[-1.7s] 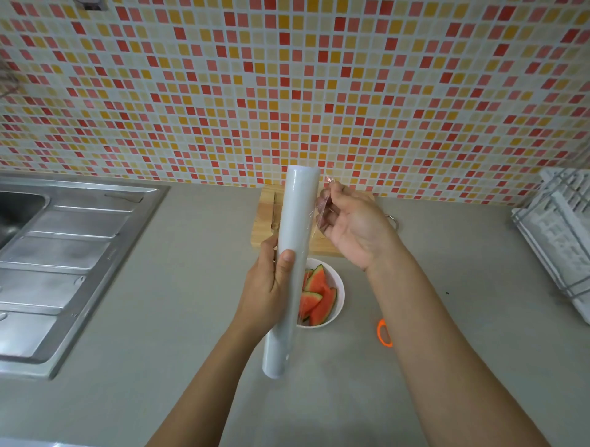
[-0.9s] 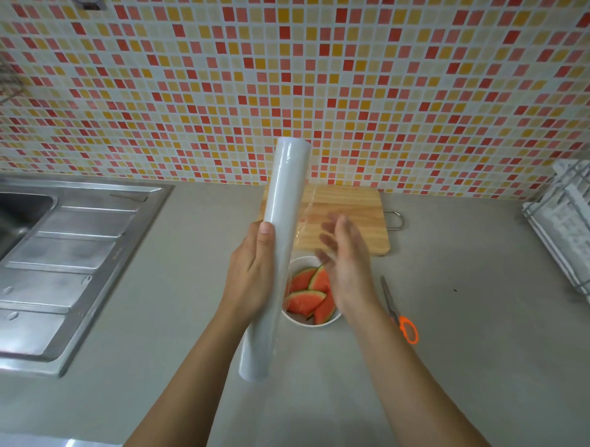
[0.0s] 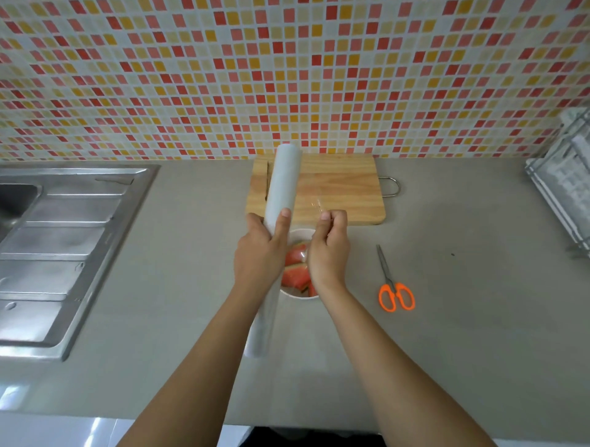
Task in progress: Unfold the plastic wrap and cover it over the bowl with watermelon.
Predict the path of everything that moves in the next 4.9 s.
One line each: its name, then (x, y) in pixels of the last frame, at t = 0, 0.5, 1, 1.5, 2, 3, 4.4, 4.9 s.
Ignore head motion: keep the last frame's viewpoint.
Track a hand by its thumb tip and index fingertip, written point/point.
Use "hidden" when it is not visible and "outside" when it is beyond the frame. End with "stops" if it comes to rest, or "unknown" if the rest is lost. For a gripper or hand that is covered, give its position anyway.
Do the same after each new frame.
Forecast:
roll of plastic wrap: (272, 251) (284, 265) (304, 267) (280, 198) (269, 189) (238, 201) (266, 264) (263, 261)
left hand: (284, 209)/(272, 231) (298, 231)/(281, 244) (311, 237)/(298, 236) (279, 185)/(285, 177) (268, 174)/(275, 167) (260, 176)/(240, 150) (282, 244)/(257, 259) (268, 237)/(264, 259)
right hand: (328, 214)/(321, 222) (342, 232)/(336, 238) (360, 235)/(348, 243) (287, 253)/(278, 255) (280, 251)/(280, 256) (279, 193)/(256, 205) (349, 243)/(342, 260) (343, 247)/(339, 251)

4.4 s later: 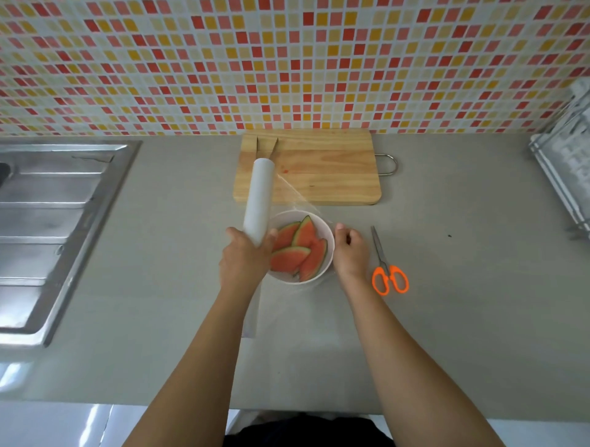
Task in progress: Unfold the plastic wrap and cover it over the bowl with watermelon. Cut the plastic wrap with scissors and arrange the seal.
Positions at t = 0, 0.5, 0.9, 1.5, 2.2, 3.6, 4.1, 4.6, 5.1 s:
roll of plastic wrap: (254, 247) (251, 244) (252, 243) (257, 238) (244, 251) (225, 245) (227, 252) stops
left hand: (271, 226)/(244, 241) (255, 219)/(252, 242) (258, 217)/(253, 238) (261, 216)/(259, 236) (252, 233)/(243, 248) (224, 258)/(222, 272) (230, 263)/(222, 272) (222, 269)/(221, 275) (222, 269)/(221, 276)
right hand: (342, 224)/(335, 242) (335, 229)/(332, 233) (332, 236)/(332, 234) (339, 225)/(329, 214) (339, 228)/(329, 220) (340, 229)/(329, 220) (340, 229)/(329, 220) (346, 229)/(327, 224) (387, 278)/(398, 274)

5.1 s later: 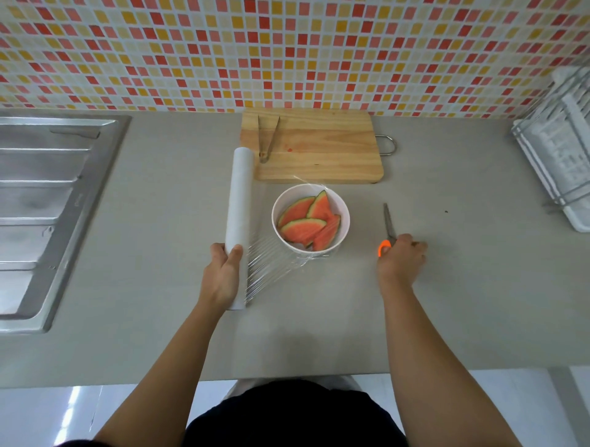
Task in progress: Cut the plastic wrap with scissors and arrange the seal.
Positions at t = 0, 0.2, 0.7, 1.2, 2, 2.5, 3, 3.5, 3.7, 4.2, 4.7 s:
orange-handled scissors: (392, 239) (385, 234) (326, 236) (283, 316) (262, 331) (259, 321) (256, 307) (258, 290) (258, 283) (261, 261) (260, 241)
right hand: (393, 250)/(402, 247) (388, 244)/(396, 231) (317, 253)/(319, 234) (272, 340)/(277, 327) (249, 344)/(244, 352) (247, 338)/(242, 348) (242, 319)/(235, 325) (245, 299)/(238, 309) (245, 294)/(239, 302) (249, 269)/(241, 279) (247, 246)/(243, 258)

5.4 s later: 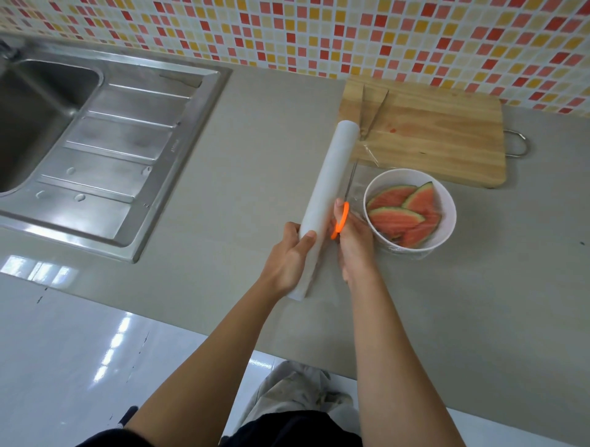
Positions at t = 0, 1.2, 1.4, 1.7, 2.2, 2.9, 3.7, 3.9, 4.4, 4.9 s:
roll of plastic wrap: (321, 210) (312, 203) (309, 200) (304, 199) (295, 196) (281, 193) (248, 189) (248, 192) (240, 193) (242, 192)
orange-handled scissors: (347, 202) (344, 182) (342, 179) (342, 173) (343, 164) (341, 159) (299, 202) (297, 204) stops
left hand: (313, 231)/(309, 239) (297, 223)/(295, 230) (294, 221)/(292, 228) (288, 220)/(286, 228) (277, 219)/(274, 227) (260, 218)/(259, 226) (235, 200)/(247, 210) (233, 202)/(239, 206) (219, 206)/(226, 207) (222, 207)/(227, 205)
right hand: (333, 199)/(324, 212) (333, 176)/(327, 194) (330, 173)/(322, 188) (333, 165)/(319, 178) (333, 158)/(323, 167) (330, 151)/(323, 156) (291, 205)/(300, 214) (288, 207)/(297, 215) (288, 212)/(297, 209) (290, 212)/(296, 207)

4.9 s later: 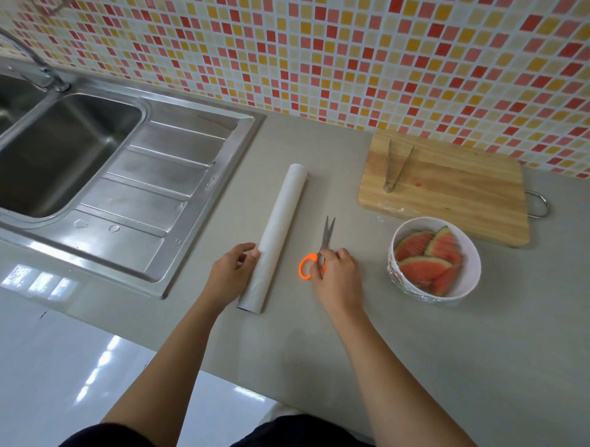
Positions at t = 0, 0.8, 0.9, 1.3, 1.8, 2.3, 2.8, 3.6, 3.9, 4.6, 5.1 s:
white bowl of watermelon slices: (434, 260) (434, 260) (431, 259) (418, 276) (417, 276) (416, 276) (420, 276) (419, 275) (417, 274) stops
left hand: (254, 250)/(257, 247) (372, 236)/(372, 242) (376, 236)/(385, 246) (373, 234)/(388, 255) (364, 241)/(370, 252) (385, 233)/(378, 251) (377, 221)/(379, 237) (379, 220)/(379, 236) (379, 229)/(384, 246) (383, 243)/(390, 238) (375, 246)/(382, 234)
right hand: (319, 260)/(324, 254) (499, 231)/(478, 238) (507, 231)/(472, 239) (506, 251)/(442, 267) (452, 237)/(450, 250) (451, 228)/(443, 253) (460, 222)/(448, 234) (462, 225)/(445, 231) (462, 230)/(446, 233) (462, 252)/(472, 236) (465, 252)/(473, 235)

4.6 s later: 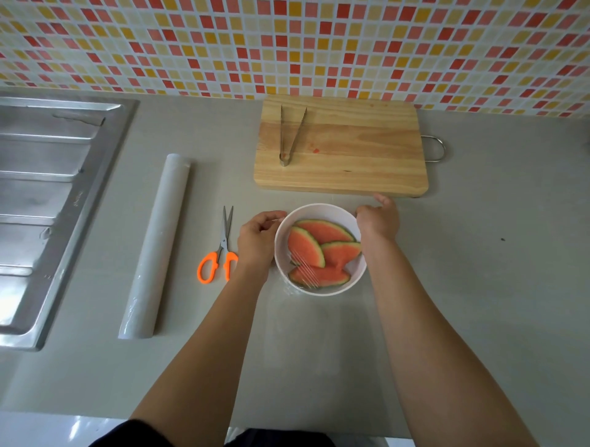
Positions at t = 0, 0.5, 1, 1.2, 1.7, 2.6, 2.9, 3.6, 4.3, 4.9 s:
white bowl of watermelon slices: (321, 250) (321, 249) (321, 249) (320, 249) (320, 250) (324, 262) (326, 261) (332, 267) stops
left hand: (284, 223)/(289, 217) (278, 228)/(283, 214) (248, 229)/(254, 212) (259, 229)/(273, 211) (248, 204)/(266, 191) (284, 204)/(310, 214) (289, 199)/(311, 197) (314, 219)/(325, 204) (318, 222)/(328, 211) (302, 212)/(330, 223)
right hand: (365, 214)/(376, 194) (368, 213)/(376, 193) (366, 214)/(369, 193) (364, 213)/(368, 193) (362, 215)/(369, 194) (391, 190)/(384, 199) (370, 183)/(350, 221) (333, 206)/(332, 213) (355, 219)/(350, 233) (379, 232)/(369, 204)

